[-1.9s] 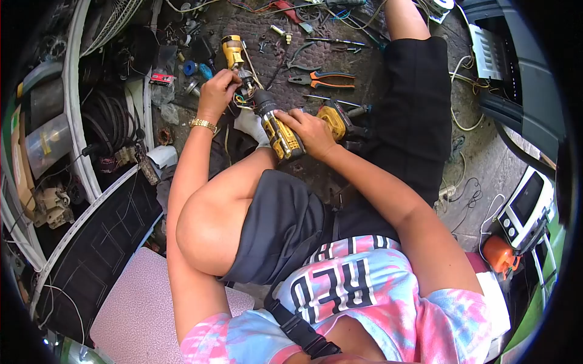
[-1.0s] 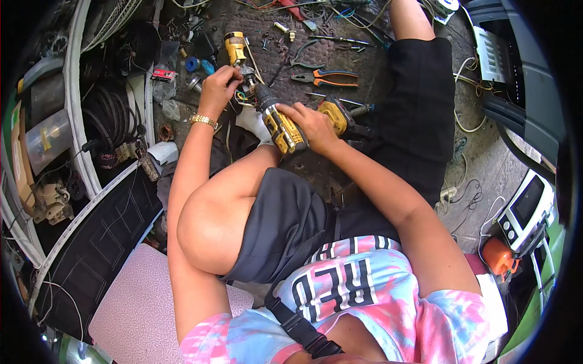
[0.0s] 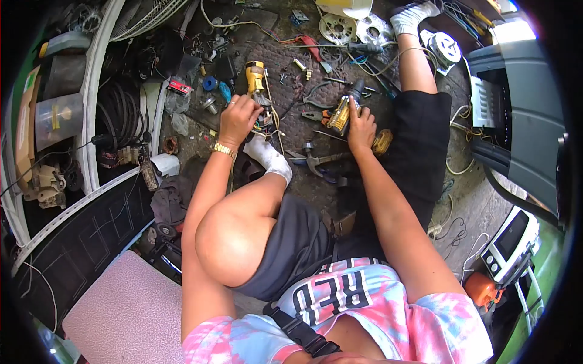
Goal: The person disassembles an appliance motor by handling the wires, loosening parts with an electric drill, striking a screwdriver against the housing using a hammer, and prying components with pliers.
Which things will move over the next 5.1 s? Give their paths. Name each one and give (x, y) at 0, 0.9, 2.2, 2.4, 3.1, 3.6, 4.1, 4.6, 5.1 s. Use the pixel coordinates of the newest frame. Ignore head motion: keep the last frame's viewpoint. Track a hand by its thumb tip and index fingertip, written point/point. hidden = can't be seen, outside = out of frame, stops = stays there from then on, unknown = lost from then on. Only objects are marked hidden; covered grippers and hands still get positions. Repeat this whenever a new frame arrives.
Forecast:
blue-handled screwdriver: (226, 93) (226, 93) (226, 93) (226, 93) (213, 89) (256, 71) (218, 91) (234, 86) (247, 82)
left hand: (257, 107)/(253, 108) (254, 114)/(249, 112) (272, 56)/(276, 61) (249, 82)/(248, 75) (225, 101)/(224, 99) (263, 94)/(264, 87) (256, 109)/(255, 107) (260, 102)/(259, 100) (265, 103)/(263, 100)
right hand: (357, 123)/(349, 98) (272, 122)/(280, 118) (295, 65)/(297, 59) (297, 68)/(298, 59) (281, 110)/(282, 111) (251, 78)/(258, 73) (268, 95)/(269, 75) (329, 161)/(326, 154) (325, 159)/(323, 156)

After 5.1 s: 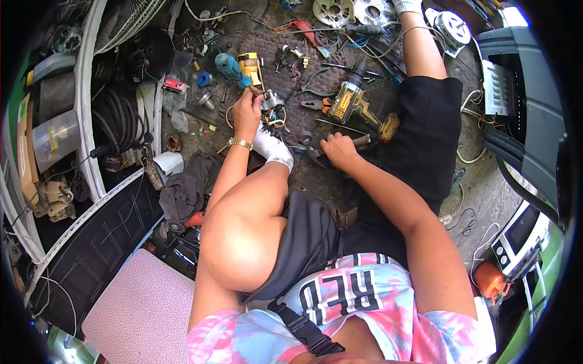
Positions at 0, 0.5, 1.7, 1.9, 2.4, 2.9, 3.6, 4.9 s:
blue-handled screwdriver: (239, 76) (250, 65) (215, 65) (207, 60) (230, 54) (233, 52) (234, 62) (234, 64)
claw hammer: (328, 147) (299, 59) (298, 15) (309, 23) (384, 14) (354, 24) (349, 26) (342, 32)
left hand: (260, 96)/(258, 94) (262, 94)/(258, 89) (243, 91)/(232, 75) (216, 78)/(220, 65) (234, 62)/(247, 62) (248, 62)/(251, 61) (252, 70)/(251, 75) (255, 76)/(251, 81)
right hand: (328, 149)/(327, 146) (311, 79)/(309, 62) (297, 31)/(298, 21) (310, 37)/(311, 28) (381, 22)/(380, 20) (353, 34)/(352, 29) (346, 37)/(347, 31) (341, 42)/(343, 37)

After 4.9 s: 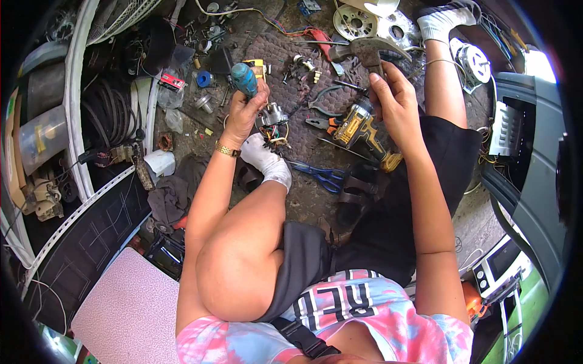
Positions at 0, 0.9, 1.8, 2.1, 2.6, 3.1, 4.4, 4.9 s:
blue-handled screwdriver: (246, 83) (255, 92) (275, 89) (256, 82) (262, 82) stops
claw hammer: (376, 67) (359, 71) (374, 56) (386, 36) (373, 43) (365, 47) (369, 22) (381, 42)
left hand: (267, 95)/(260, 99) (272, 103)/(269, 104) (281, 99)/(280, 94) (269, 97)/(269, 99) (274, 95)/(275, 95) stops
right hand: (370, 76)/(370, 67) (357, 86)/(359, 73) (369, 84)/(373, 65) (382, 55)/(384, 44) (366, 61)/(367, 54) (357, 66)/(360, 56) (369, 44)/(373, 20) (374, 58)/(377, 47)

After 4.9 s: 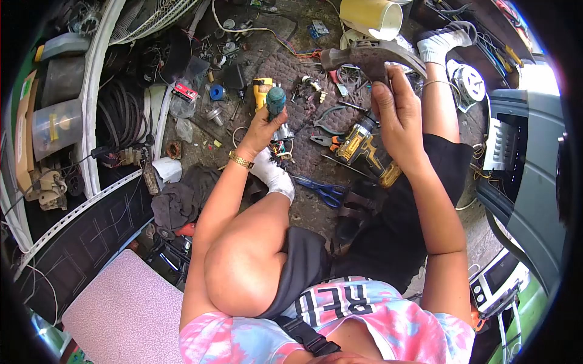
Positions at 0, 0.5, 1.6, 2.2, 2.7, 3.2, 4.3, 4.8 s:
blue-handled screwdriver: (275, 104) (277, 104) (289, 110) (295, 113) (270, 95) (267, 96) (269, 100) (284, 105)
claw hammer: (379, 69) (374, 71) (366, 81) (388, 55) (403, 60) (371, 62) (325, 62) (324, 69)
left hand: (287, 115)/(286, 113) (287, 116)/(287, 113) (297, 121)/(298, 112) (303, 127)/(304, 111) (280, 107)/(284, 108) (278, 107)/(280, 107) (279, 112)/(282, 110) (291, 117)/(292, 108)
right hand: (373, 83)/(376, 73) (367, 85)/(371, 76) (359, 98)/(364, 84) (369, 95)/(370, 83) (399, 77)/(400, 66) (365, 78)/(369, 66) (322, 81)/(329, 65) (324, 88)/(330, 74)

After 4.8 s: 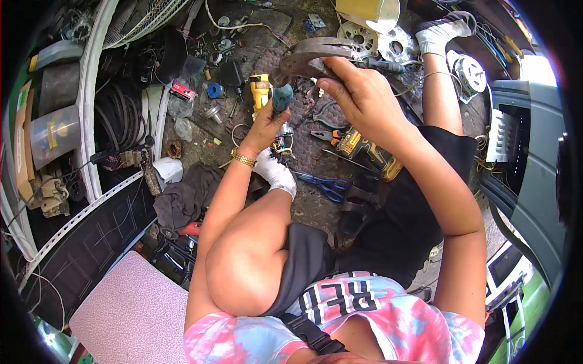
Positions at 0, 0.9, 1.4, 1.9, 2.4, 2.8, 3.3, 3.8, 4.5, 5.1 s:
blue-handled screwdriver: (281, 101) (247, 91) (261, 100) (261, 102) (258, 105) (255, 93) (255, 90) (258, 90) (264, 80) (253, 87)
claw hammer: (321, 64) (372, 13) (354, 50) (340, 54) (334, 60) (291, 57) (286, 48) (288, 51) (287, 13) (255, 61)
left hand: (290, 112)/(290, 104) (265, 104)/(266, 103) (274, 111)/(273, 111) (276, 113)/(275, 111) (277, 114)/(273, 116) (272, 101)/(270, 105) (269, 96)/(270, 102) (272, 96)/(274, 102) (277, 91)/(274, 87) (273, 123)/(271, 119)
right hand: (320, 83)/(326, 68) (369, 36)/(379, 29) (349, 68)/(358, 53) (336, 74)/(347, 59) (330, 81)/(338, 61) (294, 76)/(301, 58) (286, 65)/(295, 51) (289, 68)/(297, 53) (244, 42)/(259, 7) (238, 92)/(249, 65)

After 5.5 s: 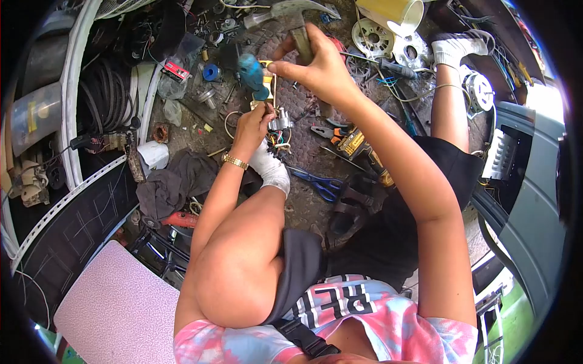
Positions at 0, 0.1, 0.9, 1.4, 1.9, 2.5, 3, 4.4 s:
blue-handled screwdriver: (257, 82) (266, 79) (276, 94) (266, 84) (284, 88) (285, 86) (283, 79) (253, 85)
claw hammer: (300, 40) (308, 40) (325, 32) outside (331, 33) (486, 31) (359, 34) (405, 70)
right hand: (271, 69)/(287, 43) (280, 69)/(296, 44) (329, 58)/(339, 43) (360, 13)/outside (339, 59)/(349, 44) outside (352, 51)/(361, 39) (398, 84)/(405, 75)

